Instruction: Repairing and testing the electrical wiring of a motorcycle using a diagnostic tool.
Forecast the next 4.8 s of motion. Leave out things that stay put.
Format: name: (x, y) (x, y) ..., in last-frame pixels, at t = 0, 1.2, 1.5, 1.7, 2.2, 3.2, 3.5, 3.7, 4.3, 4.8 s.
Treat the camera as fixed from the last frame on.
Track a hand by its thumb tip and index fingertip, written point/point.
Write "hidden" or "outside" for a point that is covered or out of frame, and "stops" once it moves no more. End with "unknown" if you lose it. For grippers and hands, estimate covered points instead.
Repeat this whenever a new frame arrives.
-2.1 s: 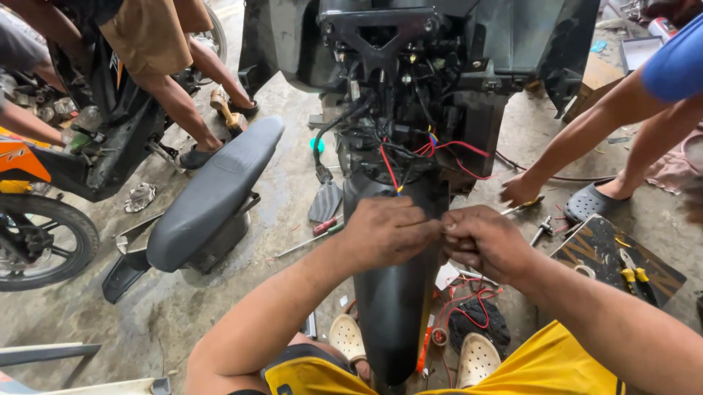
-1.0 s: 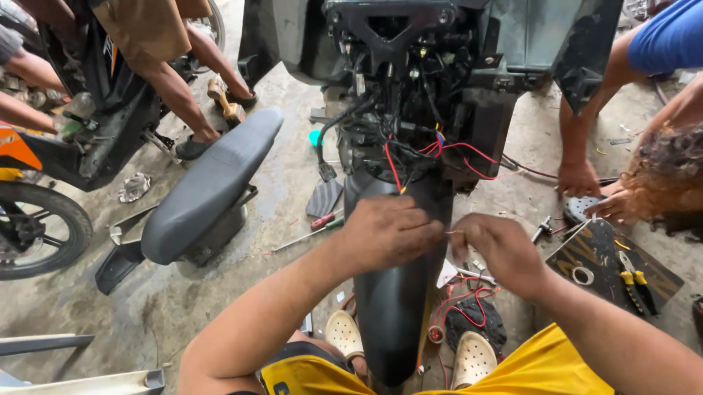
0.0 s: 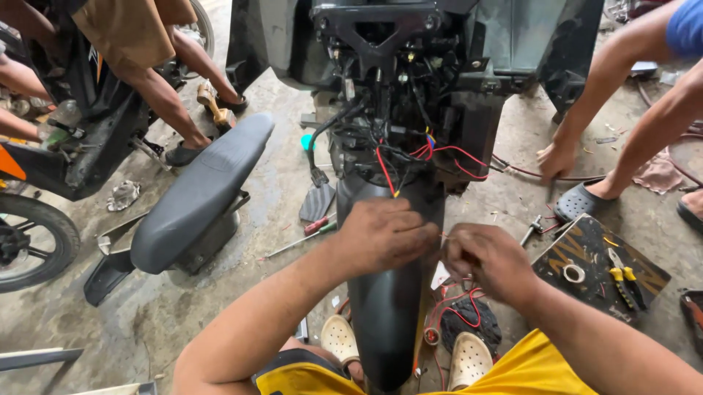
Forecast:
red and blue wire with stripped end: (397, 195) (393, 192) (400, 194) (395, 193) (396, 196) (389, 190) (390, 190) (392, 196) (397, 202) (408, 206)
left hand: (433, 238)/(433, 233) (431, 232)/(428, 230) (436, 236)/(432, 233) (433, 234)/(427, 230) (432, 235)/(427, 235) (432, 233)/(432, 225) (428, 232)/(430, 228) (421, 236)/(425, 233) (425, 239)/(427, 237) (423, 249)/(424, 242)
right hand: (460, 235)/(452, 243) (456, 242)/(459, 227) (456, 237)/(459, 246) (463, 234)/(463, 230) (469, 235)/(463, 239) (448, 232)/(456, 220) (442, 219)/(448, 219) (450, 232)/(453, 225) (458, 248)/(467, 217) (436, 229)/(442, 248)

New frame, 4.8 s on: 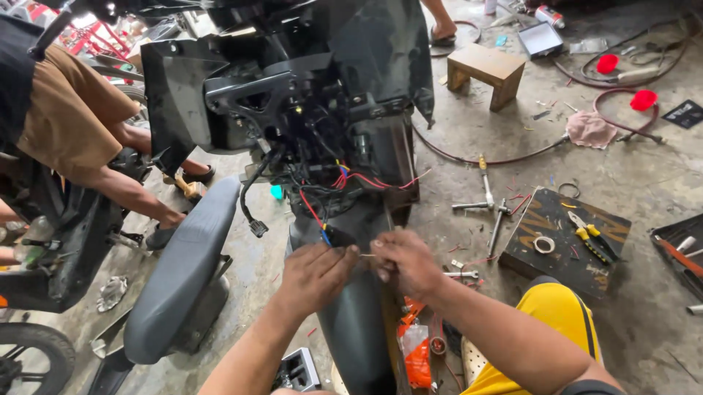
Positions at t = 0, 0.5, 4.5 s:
left hand: (354, 262)/(355, 255) (353, 282)/(299, 249) outside/(268, 385)
right hand: (370, 240)/(382, 256) (542, 261)/(507, 284) (283, 363)/(267, 360)

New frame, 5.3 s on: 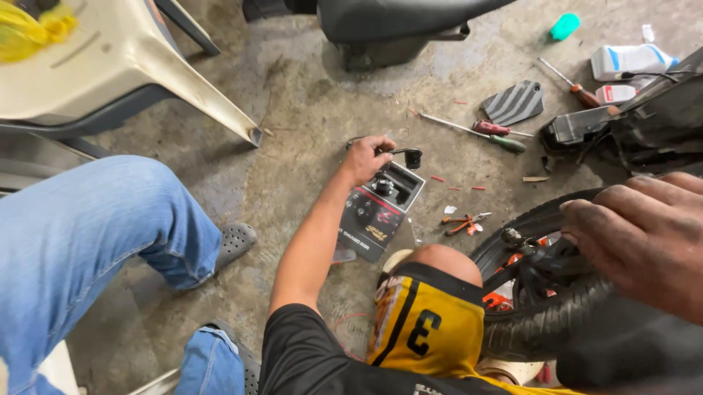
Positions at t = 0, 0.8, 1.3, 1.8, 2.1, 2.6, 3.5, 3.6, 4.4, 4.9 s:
black mini driving light: (413, 159) outside hidden hidden hidden outside outside outside outside outside
black cable with driver module: (368, 146) outside outside outside outside outside outside outside outside outside
left hand: (392, 157)/(395, 147) outside outside outside outside outside outside outside outside outside
right hand: (559, 227)/(565, 209) outside outside outside outside outside outside outside outside outside

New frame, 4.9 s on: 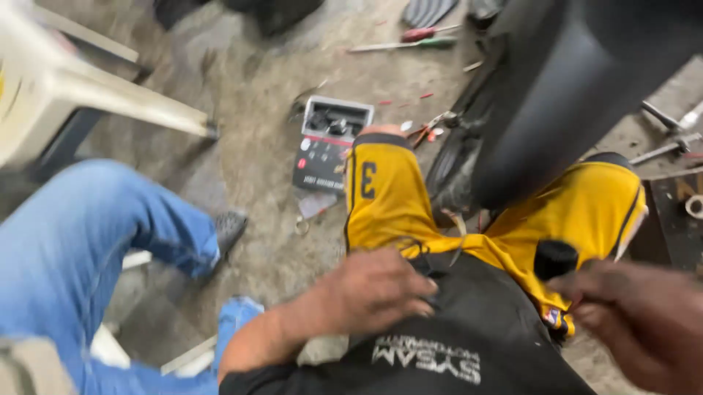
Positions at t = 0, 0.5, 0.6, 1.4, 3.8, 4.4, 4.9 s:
black mini driving light: (555, 260) (311, 80) (309, 88) (346, 129) hidden hidden hidden
black cable with driver module: (404, 246) (206, 177) (196, 128) (198, 104) hidden hidden hidden
black mini driving light: (337, 126) (337, 126) (337, 126) (337, 126) hidden (405, 184) (516, 243)
black cable with driver module: (299, 108) (299, 108) (299, 108) (299, 108) hidden (402, 200) (439, 234)
left hand: (423, 310)/(428, 285) (212, 168)/(202, 158) (203, 120)/(195, 114) (209, 107)/(203, 102) (310, 95)/(309, 97) (372, 219)/(358, 158) (494, 295)/(490, 288)
right hand: (573, 307)/(547, 282) (288, 54)/(308, 54) (290, 69)/(306, 73) (342, 121)/(344, 123) unknown

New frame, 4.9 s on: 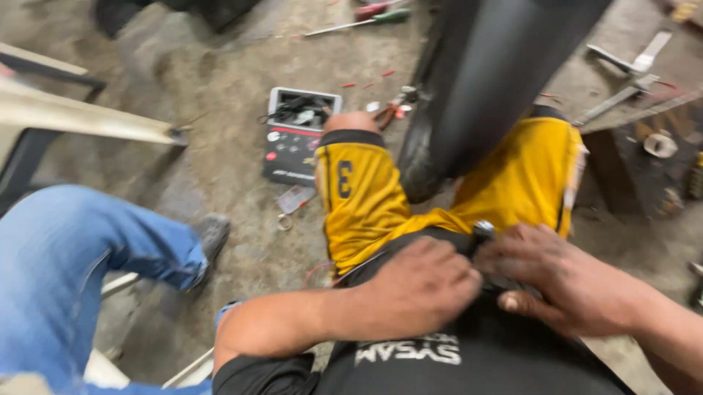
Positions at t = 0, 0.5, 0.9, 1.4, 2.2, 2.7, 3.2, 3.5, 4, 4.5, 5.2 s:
mini driving light box: (299, 136) (299, 136) (299, 136) (299, 136) (299, 136) (299, 136) (299, 136) (299, 136) (299, 136) (304, 127) (284, 131)
black mini driving light: (483, 234) (487, 234) (484, 232) (488, 231) (495, 237) (545, 272) (390, 160) (198, 97) (240, 74) (233, 69) (256, 103)
black cable with driver module: (398, 238) (448, 261) (479, 275) (481, 271) (466, 283) (451, 286) (333, 257) (178, 187) (216, 173) (273, 160) (287, 172)
left hand: (468, 289)/(464, 282) (479, 283)/(471, 281) (479, 269)/(463, 268) (491, 267)/(470, 261) (481, 281)/(464, 261) (455, 276)/(434, 269) (319, 285)/(327, 263) (109, 175)/(139, 157) (218, 101)/(212, 92) (298, 121)/(298, 121) (322, 136)/(317, 136)
right hand: (500, 302)/(475, 279) (511, 286)/(505, 273) (490, 290)/(493, 261) (502, 275)/(495, 264) (488, 284)/(482, 282) (520, 300)/(519, 297) (447, 117)/(464, 142) (240, 84)/(256, 84) (268, 70)/(271, 76) (265, 69)/(268, 75) (271, 111)/(276, 113)

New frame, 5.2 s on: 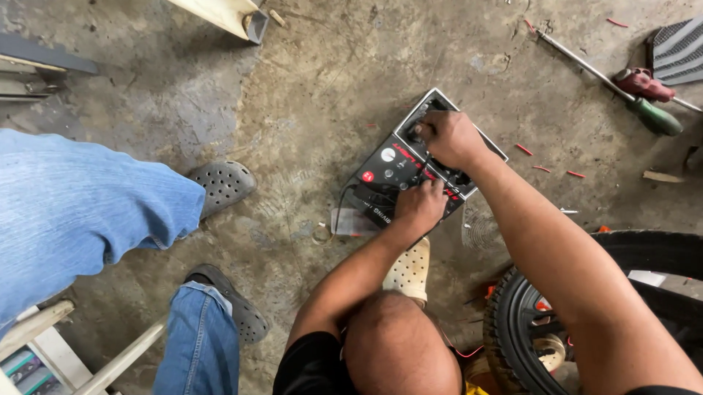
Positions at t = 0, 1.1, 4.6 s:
mini driving light box: (412, 167) (434, 185) outside
black cable with driver module: (368, 197) hidden outside
left hand: (444, 196)/(438, 189) (409, 196)/(397, 178) unknown
right hand: (417, 126)/(419, 128) (487, 164)/(477, 143) unknown

